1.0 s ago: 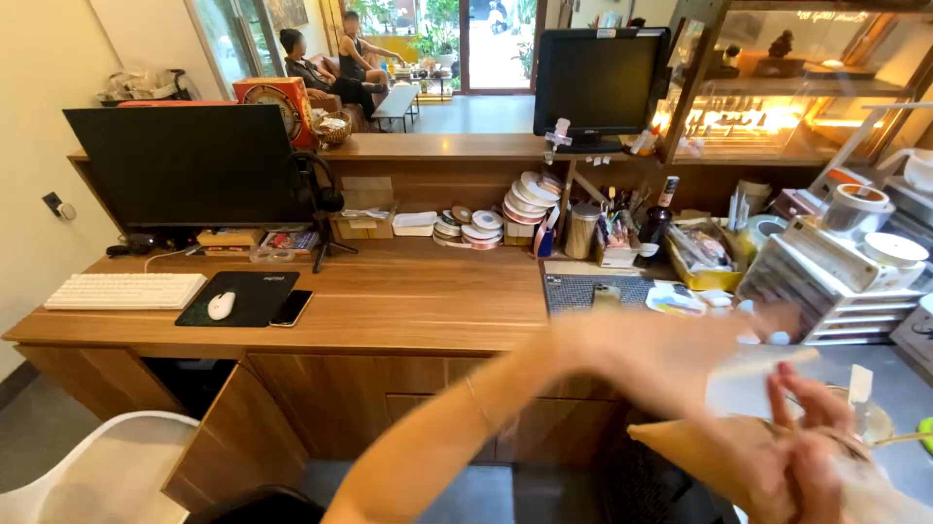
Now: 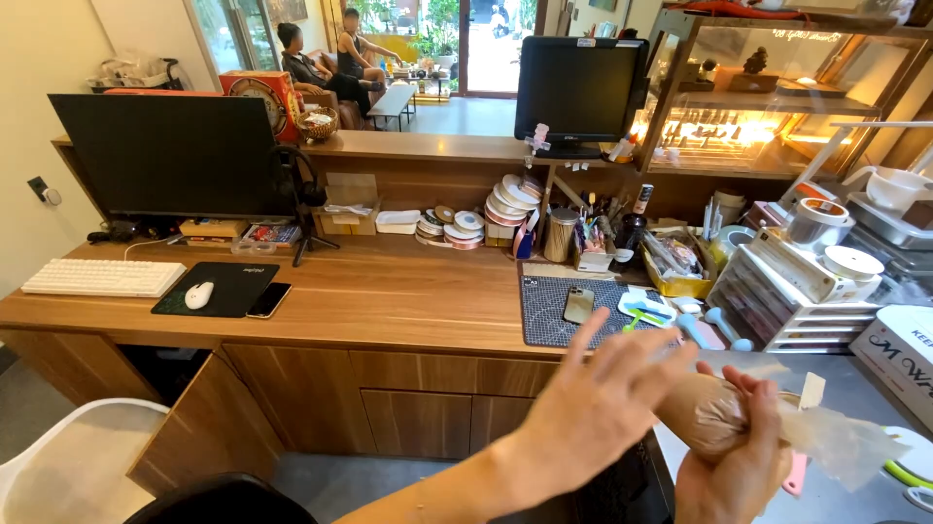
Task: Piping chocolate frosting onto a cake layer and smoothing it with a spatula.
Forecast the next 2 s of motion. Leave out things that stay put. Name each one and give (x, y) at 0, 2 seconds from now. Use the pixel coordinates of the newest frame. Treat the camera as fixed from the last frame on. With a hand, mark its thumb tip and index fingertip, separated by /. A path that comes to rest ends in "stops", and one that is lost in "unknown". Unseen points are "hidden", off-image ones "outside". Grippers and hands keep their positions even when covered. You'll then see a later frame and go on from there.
left hand: (654, 404)/(687, 348) (862, 389)/(849, 354)
right hand: (772, 391)/(741, 378) outside

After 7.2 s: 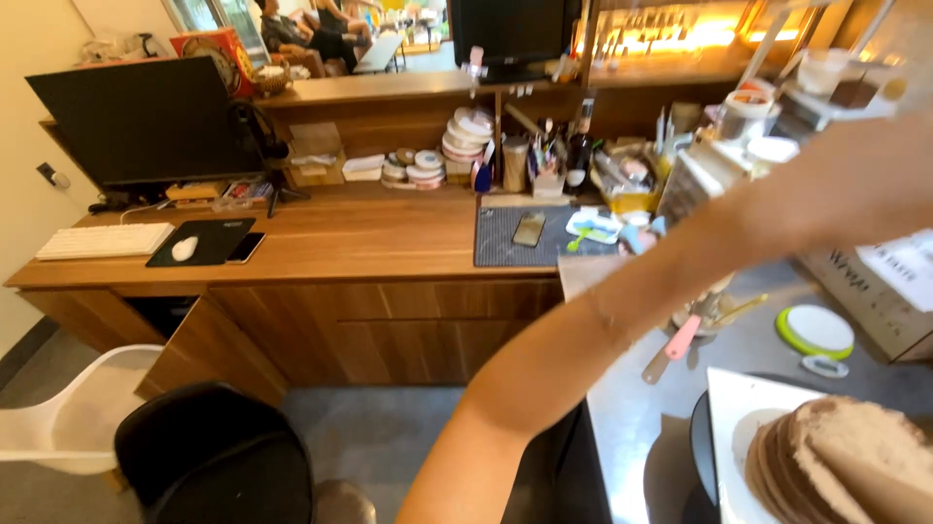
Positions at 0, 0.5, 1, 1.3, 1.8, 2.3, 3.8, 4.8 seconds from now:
chocolate layer cake on white square board: (824, 466) (824, 466) (824, 466) (824, 466) (908, 463) (905, 465) (839, 482) (790, 480)
round dark cake turntable: (787, 473) (787, 473) (787, 473) (787, 473) (904, 466) (906, 469) (851, 491) (787, 497)
left hand: (885, 199)/(894, 184) outside/(920, 494) (743, 391)/(753, 379) (642, 435)/(632, 427) (685, 501)/(696, 511) outside (611, 442)/(651, 471) (617, 442)/(639, 457)

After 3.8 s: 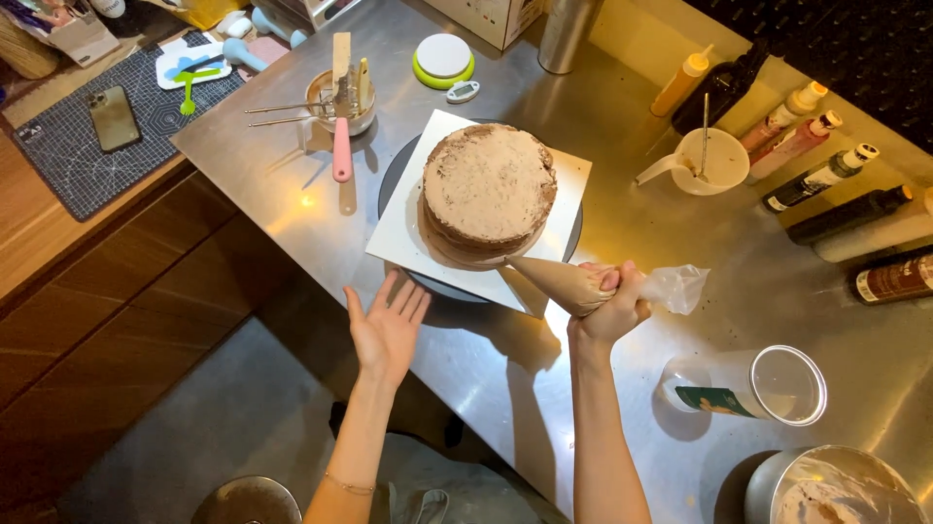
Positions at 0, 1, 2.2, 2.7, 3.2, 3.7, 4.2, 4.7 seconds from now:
piping bag of chocolate frosting: (579, 288) (607, 298) hidden hidden hidden (587, 292) (575, 282) (570, 279)
chocolate layer cake on white square board: (488, 194) (477, 202) (457, 175) (457, 175) (470, 184) (480, 191) stops
round dark cake turntable: (480, 215) (465, 238) (432, 206) (432, 206) (461, 212) (483, 217) stops
right hand: (632, 264)/(618, 284) (665, 280)/(640, 296) unknown

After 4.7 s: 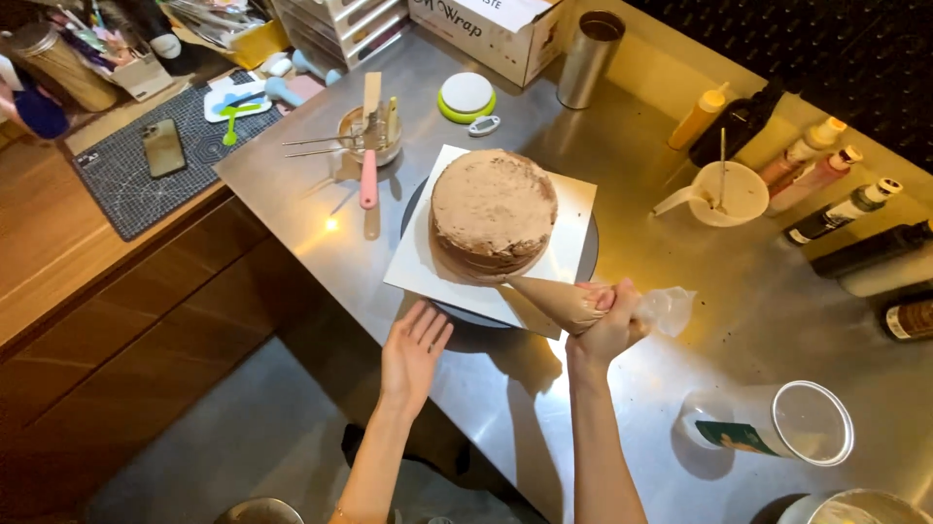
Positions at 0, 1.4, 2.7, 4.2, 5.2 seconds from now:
piping bag of chocolate frosting: (574, 307) (590, 298) (593, 312) (588, 307) (593, 299)
left hand: (406, 317)/(424, 304) (381, 309)/(409, 296) (379, 301)/(407, 291) (367, 313)/(401, 301) (374, 316)/(408, 304)
right hand: (627, 282)/(611, 302) (642, 273)/(629, 295) (645, 286)/(633, 305) (640, 277)/(629, 296) (646, 263)/(637, 280)

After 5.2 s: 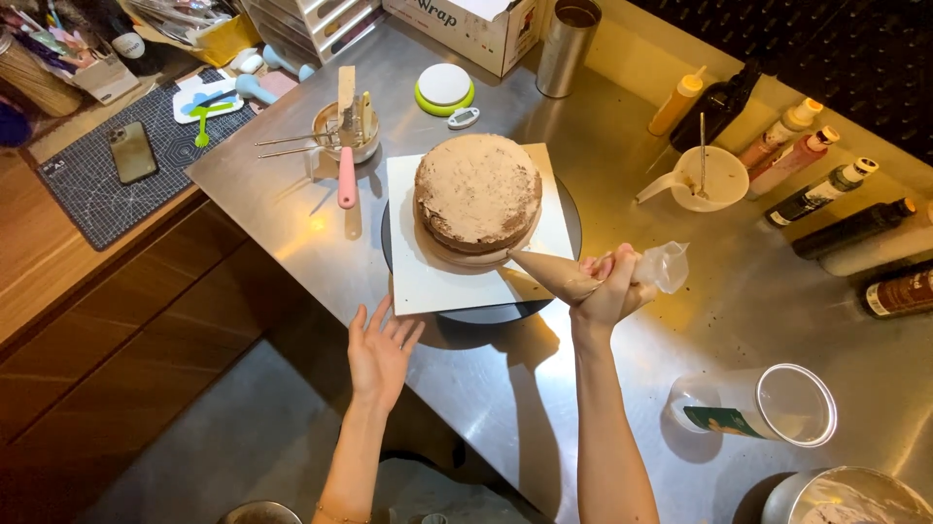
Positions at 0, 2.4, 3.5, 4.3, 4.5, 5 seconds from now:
piping bag of chocolate frosting: (577, 281) (121, 297) outside outside outside outside
left hand: (359, 309)/(394, 295) outside unknown
right hand: (628, 243)/(620, 260) (77, 216)/(116, 249) outside outside outside outside

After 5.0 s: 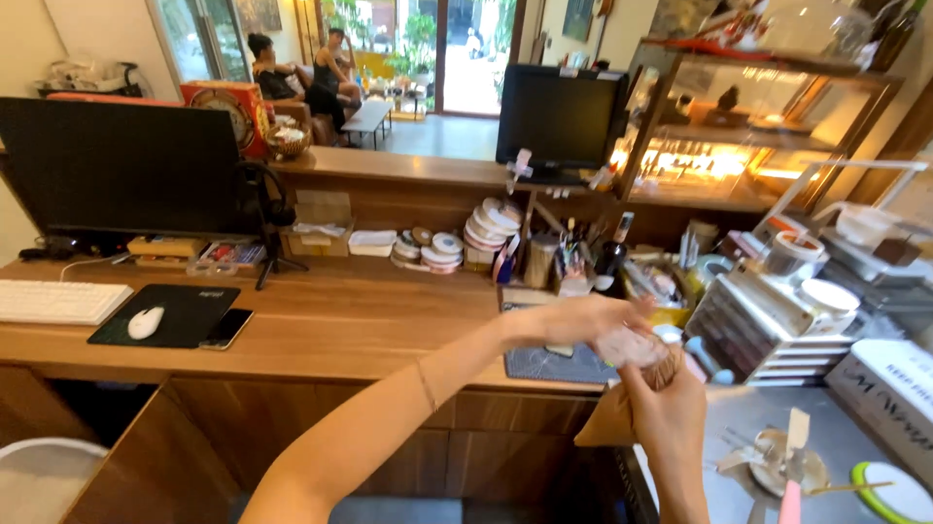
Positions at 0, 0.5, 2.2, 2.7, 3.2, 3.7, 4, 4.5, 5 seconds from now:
piping bag of chocolate frosting: (630, 393) (594, 402) (804, 490) (799, 482) outside outside outside outside outside
left hand: (646, 309)/(644, 322) (613, 313)/(631, 320) unknown
right hand: (627, 363)/(642, 360) (618, 340)/(611, 316) (814, 456)/(782, 473) (879, 468)/(838, 486) outside outside outside outside outside

